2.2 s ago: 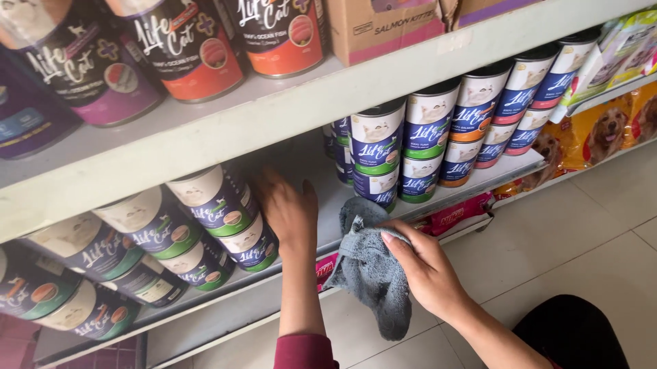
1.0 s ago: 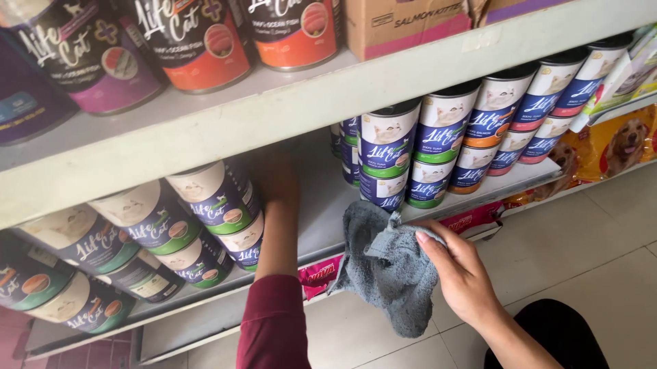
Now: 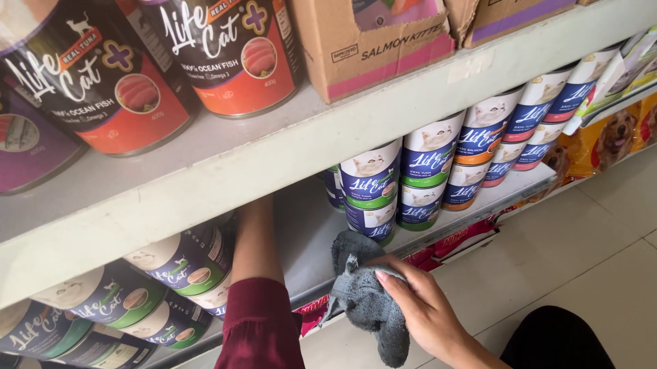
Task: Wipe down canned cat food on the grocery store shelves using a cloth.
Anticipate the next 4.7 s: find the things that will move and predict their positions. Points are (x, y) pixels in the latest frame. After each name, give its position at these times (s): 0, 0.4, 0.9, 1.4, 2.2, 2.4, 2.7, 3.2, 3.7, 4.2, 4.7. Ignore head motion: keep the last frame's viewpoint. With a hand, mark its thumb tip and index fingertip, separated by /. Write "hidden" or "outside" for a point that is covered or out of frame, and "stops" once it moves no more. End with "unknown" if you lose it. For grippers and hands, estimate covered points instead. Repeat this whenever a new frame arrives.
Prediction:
grey-blue cloth: (370, 293) (370, 299) (367, 292) (376, 282) (300, 313) (353, 312) (328, 326) (310, 306) (282, 281) (344, 280) (391, 353)
blue and green cat food can: hidden hidden hidden hidden (316, 264) (334, 286) (321, 284) (313, 268) (302, 264) (292, 260) (323, 285)
left hand: (279, 150)/(268, 135) (295, 178)/(286, 162) (292, 145)/(285, 128) (283, 160)/(276, 143) (353, 286)/(320, 266) (359, 299)/(316, 265) (367, 308)/(310, 275) (365, 291)/(311, 261) (345, 272)/(312, 248) (325, 273)/(288, 247) (282, 298)/(306, 252)
right hand: (382, 273)/(365, 270) (389, 273)/(373, 268) (388, 266)/(371, 265) (417, 240)/(386, 238) (329, 353)/(300, 311) (342, 334)/(343, 274) (322, 347)/(317, 322) (321, 323)/(303, 306) (289, 311)/(283, 286) (329, 309)/(323, 246) (346, 217)/(306, 227)

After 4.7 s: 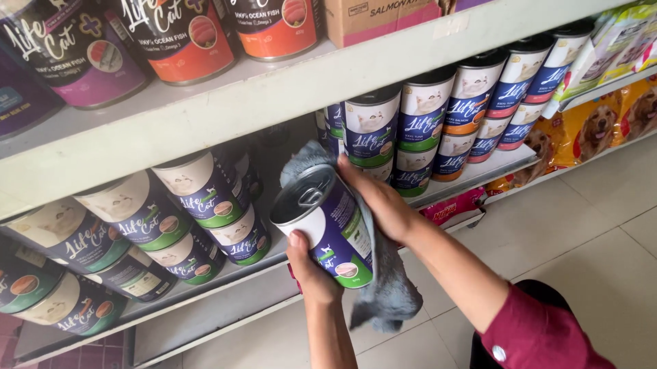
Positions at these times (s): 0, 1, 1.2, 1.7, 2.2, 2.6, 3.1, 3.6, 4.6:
grey-blue cloth: (382, 277) (380, 225) (355, 179) (385, 244) (379, 277) (369, 255) (361, 249) stops
blue and green cat food can: (326, 228) (338, 220) (343, 234) (333, 223) (325, 207) (317, 168) (295, 156) (303, 161) (307, 158)
left hand: (292, 233)/(312, 202) (301, 202)/(303, 183) (346, 225)/(331, 202) (328, 231)/(306, 220) (373, 206)/(283, 193) (354, 167)/(281, 149) (319, 156)/(273, 141) (313, 153)/(297, 140) (320, 154)/(304, 142)
right hand: (348, 161)/(314, 176) (378, 206)/(354, 192) (351, 197)/(342, 158) (375, 183)/(342, 195) (383, 198)/(366, 202) (368, 204)/(354, 207) (369, 214)/(362, 214) (366, 212)/(359, 213) (375, 215)/(365, 218)

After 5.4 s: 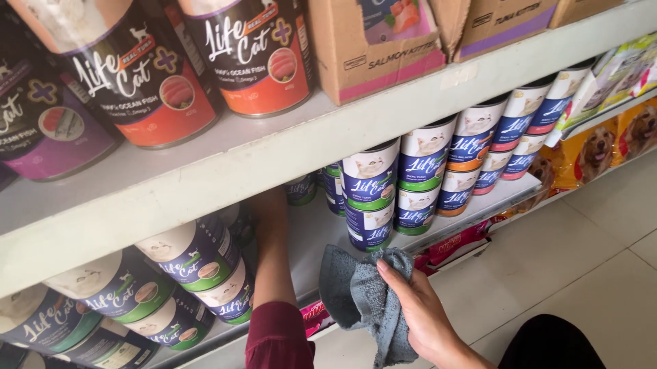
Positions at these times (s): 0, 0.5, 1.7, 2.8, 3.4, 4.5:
grey-blue cloth: (366, 299) (347, 286) (343, 298) (333, 253) (358, 323) (370, 316)
blue and green cat food can: hidden hidden (265, 200) (303, 201) (311, 214) (314, 212)
left hand: (270, 179)/(266, 174) (280, 178)/(276, 170) (292, 173)/(250, 167) (325, 205)/(282, 174) (281, 170)/(271, 163) (307, 230)/(292, 190)
right hand: (387, 264)/(375, 268) (329, 286)/(341, 275) (301, 206)/(305, 183) (325, 267)/(337, 232) (313, 255)/(314, 209) (329, 258)/(332, 211)

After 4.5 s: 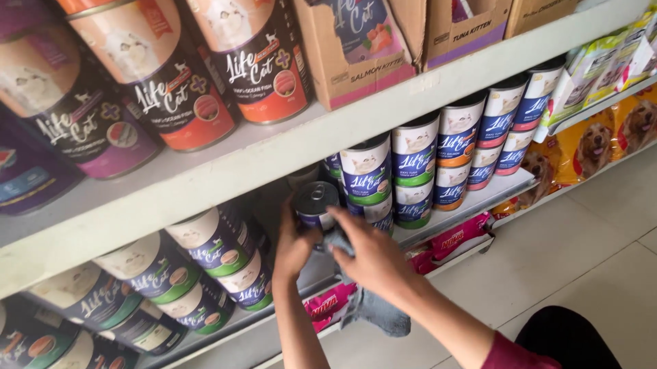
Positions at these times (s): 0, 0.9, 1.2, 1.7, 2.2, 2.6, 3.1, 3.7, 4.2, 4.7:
grey-blue cloth: (368, 297) (361, 281) (349, 269) (398, 329) (345, 304) (354, 283) (395, 327) (402, 321) (300, 248) (375, 323)
blue and green cat food can: (318, 210) (322, 218) (323, 220) (364, 299) (343, 280) (346, 289) (347, 294) (350, 295) (342, 303) (335, 285)
left hand: (313, 228)/(300, 193) (333, 233)/(314, 201) (343, 234)/(324, 210) (372, 287)/(350, 254) (376, 286)/(332, 255) (381, 304)/(339, 257) (382, 303)/(340, 267) (358, 310)/(328, 258) (325, 288)/(310, 251) (308, 285)/(307, 252)
right hand: (330, 248)/(331, 206) (297, 243)/(312, 204) (320, 242)/(320, 228) (320, 280)/(332, 253) (342, 326)/(336, 298) (344, 288)/(337, 280) (337, 255)/(314, 244) (340, 231)/(309, 247) (326, 256)/(303, 210) (360, 262)/(347, 264)

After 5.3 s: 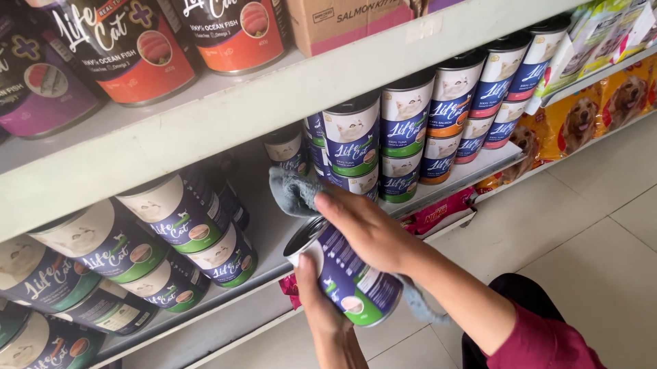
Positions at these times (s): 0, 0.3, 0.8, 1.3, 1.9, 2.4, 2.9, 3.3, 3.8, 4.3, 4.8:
grey-blue cloth: (296, 195) (330, 191) (293, 197) (292, 252) (309, 277) (359, 196) (397, 312) (301, 224) (337, 262) (354, 232) (321, 197)
blue and green cat food can: (344, 272) (336, 275) (354, 270) (328, 258) (301, 245) (348, 269) (341, 273) (350, 284) (344, 270) (323, 266) (334, 273)
left hand: (305, 259)/(311, 235) (272, 265)/(311, 232) (334, 251)/(331, 230) (301, 258)/(311, 226) (270, 269)/(298, 236) (280, 259)/(298, 232) (326, 251)/(310, 220) (296, 267)/(321, 238) (295, 246)/(320, 230) (286, 261)/(279, 224) (295, 274)/(309, 237)
right hand: (326, 196)/(306, 190) (338, 208)/(310, 193) (324, 207)/(304, 167) (314, 267)/(298, 209) (321, 290)/(317, 227) (354, 220)/(325, 195) (343, 205)/(314, 198) (322, 250)/(294, 205) (348, 274)/(334, 213) (346, 263)/(336, 221) (330, 221)/(298, 202)

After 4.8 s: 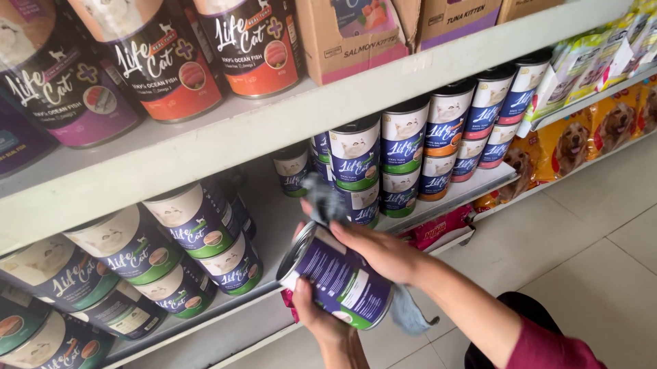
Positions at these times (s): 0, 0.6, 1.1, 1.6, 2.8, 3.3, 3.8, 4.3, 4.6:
grey-blue cloth: (326, 203) (359, 229) (321, 277) (331, 276) (384, 279) (387, 280) (394, 284) (401, 291) (397, 294)
blue and green cat food can: (337, 277) (303, 266) (292, 243) (291, 248) hidden hidden hidden hidden hidden
left hand: (301, 276)/(314, 243) (273, 272)/(298, 249) (273, 263)/(313, 237) (270, 261)/(317, 235) (276, 141)/(267, 129) (294, 154)/(287, 144) (305, 150)/(291, 138) (300, 146)/(291, 135) (301, 145)/(292, 136)
right hand: (335, 223)/(306, 208) (347, 295)/(336, 253) (347, 323)/(327, 281) (341, 334)/(331, 288) (386, 251)/(372, 248) (394, 260)/(382, 264) (404, 262)/(394, 267) (414, 273)/(403, 271) (412, 271)/(404, 270)

